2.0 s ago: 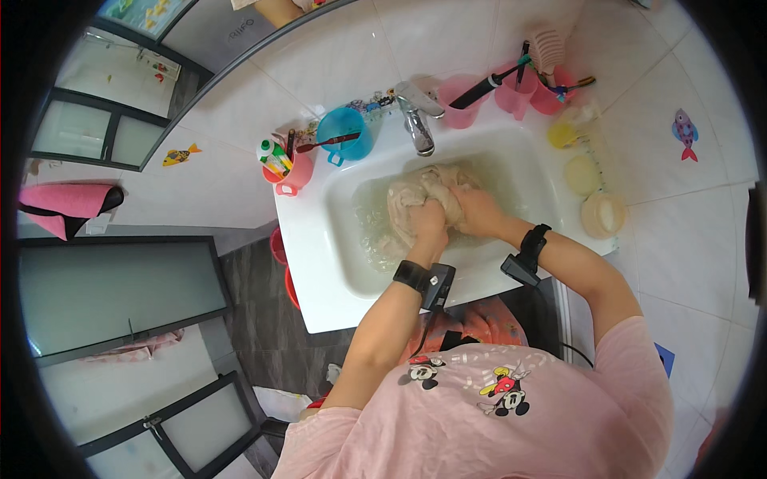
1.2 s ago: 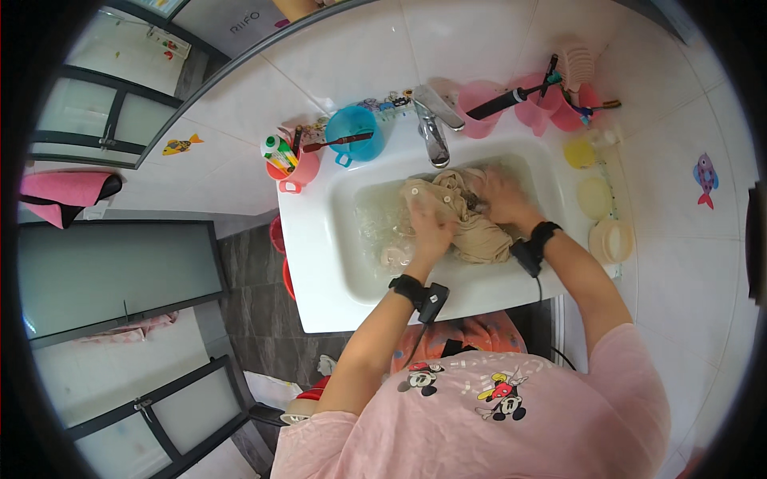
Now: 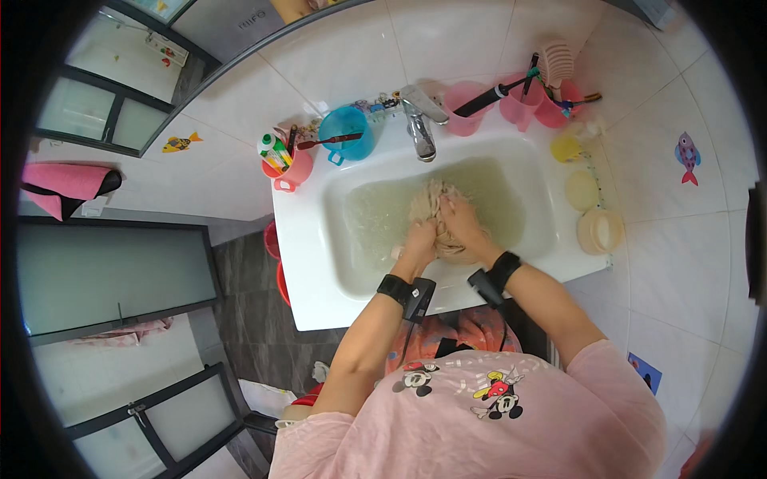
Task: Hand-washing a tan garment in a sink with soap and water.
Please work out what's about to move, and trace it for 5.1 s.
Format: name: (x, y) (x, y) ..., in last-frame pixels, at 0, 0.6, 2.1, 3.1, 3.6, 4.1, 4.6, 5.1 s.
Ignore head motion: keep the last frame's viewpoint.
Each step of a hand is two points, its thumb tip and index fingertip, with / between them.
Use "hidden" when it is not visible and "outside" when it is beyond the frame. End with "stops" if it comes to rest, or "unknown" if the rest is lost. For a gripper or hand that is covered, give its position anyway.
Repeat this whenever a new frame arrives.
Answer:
tan garment: (439, 216) (441, 213) (432, 215) (393, 213) (399, 208) (416, 218) (401, 211) (413, 208)
left hand: (434, 220)/(440, 212) (412, 244)/(428, 213) (417, 202)/(436, 199) (425, 218)/(425, 205) (413, 212)/(424, 202) (415, 212)/(428, 206) (409, 206)/(422, 201) (426, 219)/(409, 217)
right hand: (439, 203)/(443, 201) (477, 197)/(484, 197) (453, 215)/(450, 201) (410, 205)/(418, 199) (416, 217)/(425, 209) (441, 119)/(436, 124) (411, 222)/(417, 207) (454, 213)/(454, 189)

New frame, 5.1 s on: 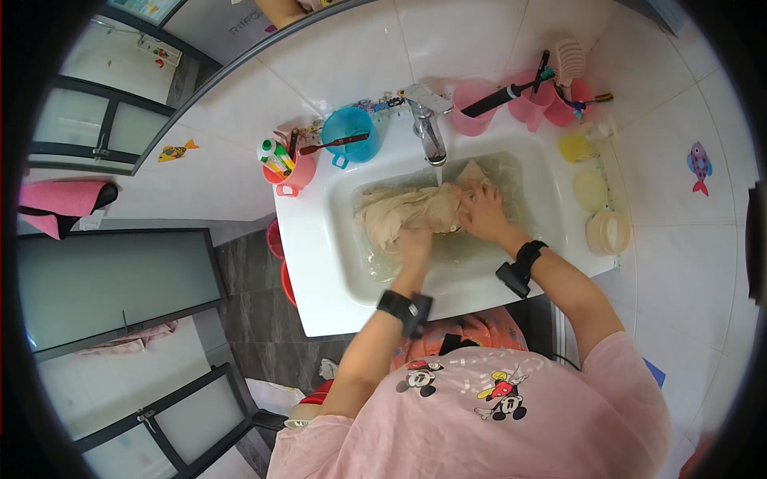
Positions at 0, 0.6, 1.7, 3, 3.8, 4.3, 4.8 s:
left hand: (433, 221)/(415, 218) (450, 230)/(446, 216) (431, 200)/(446, 196) (434, 212)/(436, 208) (432, 197)/(440, 204) (443, 203)/(450, 203) (434, 190)/(448, 188)
right hand: (462, 214)/(461, 189) (474, 227)/(469, 204) (461, 241)/(463, 196) (441, 252)/(442, 238) (475, 225)/(461, 188) (476, 225)/(467, 195) (458, 245)/(443, 227)

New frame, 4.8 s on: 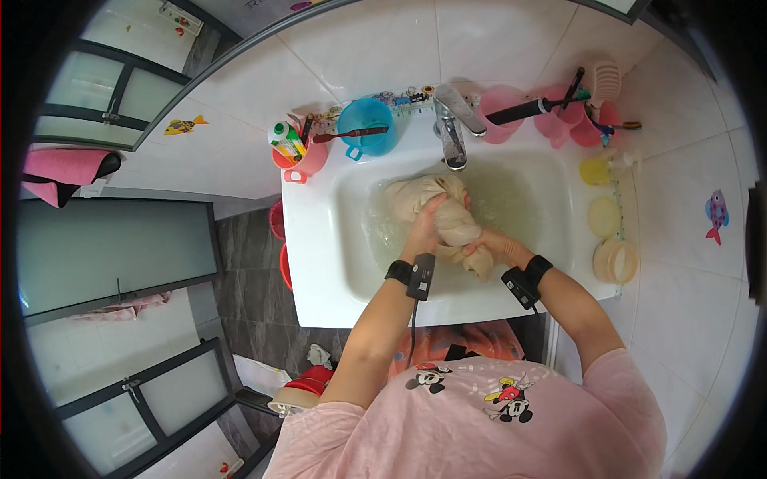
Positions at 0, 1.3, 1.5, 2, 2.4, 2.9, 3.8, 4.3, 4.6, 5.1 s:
tan garment: (443, 213) (452, 225) (451, 230) (439, 231) (420, 245) (431, 232) (433, 228) (412, 215) (411, 210) (429, 225)
left hand: (447, 194)/(461, 194) (430, 251)/(433, 218) (447, 248)/(457, 220) (436, 209)/(453, 220) (435, 236)/(447, 229) (422, 220)/(438, 213) (427, 209)/(436, 203) (424, 204)/(419, 195) (433, 210)/(402, 195) (390, 211)/(400, 204)
right hand: (464, 253)/(451, 233) (483, 232)/(489, 193) (487, 243)/(482, 204) (472, 236)/(457, 219) (442, 265)/(430, 257) (474, 244)/(482, 210) (451, 252)/(441, 247) (459, 210)/(457, 202) (460, 207)/(441, 216) (489, 212)/(473, 216)

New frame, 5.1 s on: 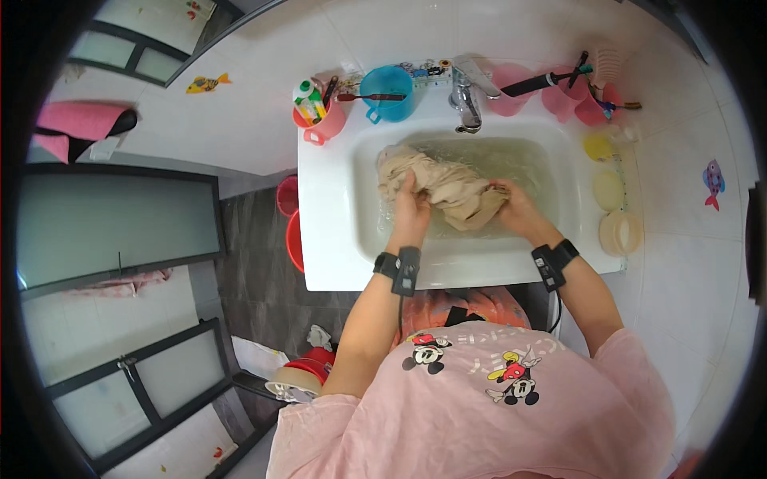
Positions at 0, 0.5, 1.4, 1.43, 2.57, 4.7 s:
tan garment: (443, 188) (458, 191) (467, 203) (467, 203) (492, 206) (505, 134)
left hand: (407, 172)/(416, 167) (406, 171)/(407, 178) (440, 196)/(433, 186) (446, 200)/(439, 186) (495, 181)/(491, 176) (401, 4)/outside
right hand: (500, 180)/(486, 183) (510, 174)/(522, 151) (518, 212)/(512, 190) (514, 208)/(508, 186) (495, 201)/(500, 177) unknown

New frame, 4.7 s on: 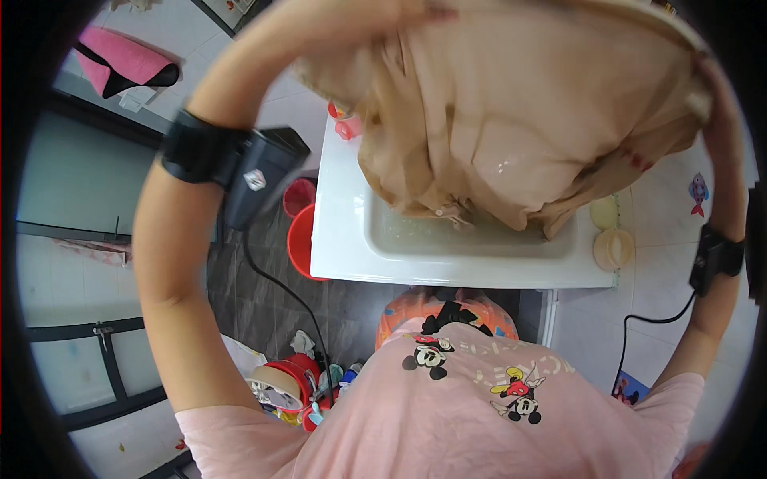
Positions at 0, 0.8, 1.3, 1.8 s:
tan garment: (509, 114) (458, 209) stops
left hand: (448, 10)/outside (455, 218)/(452, 194) (451, 216)/(448, 203) (460, 222)/(450, 199)
right hand: (690, 45)/(671, 28) (472, 223)/(472, 198) (478, 224)/(479, 213) (492, 227)/(496, 201)

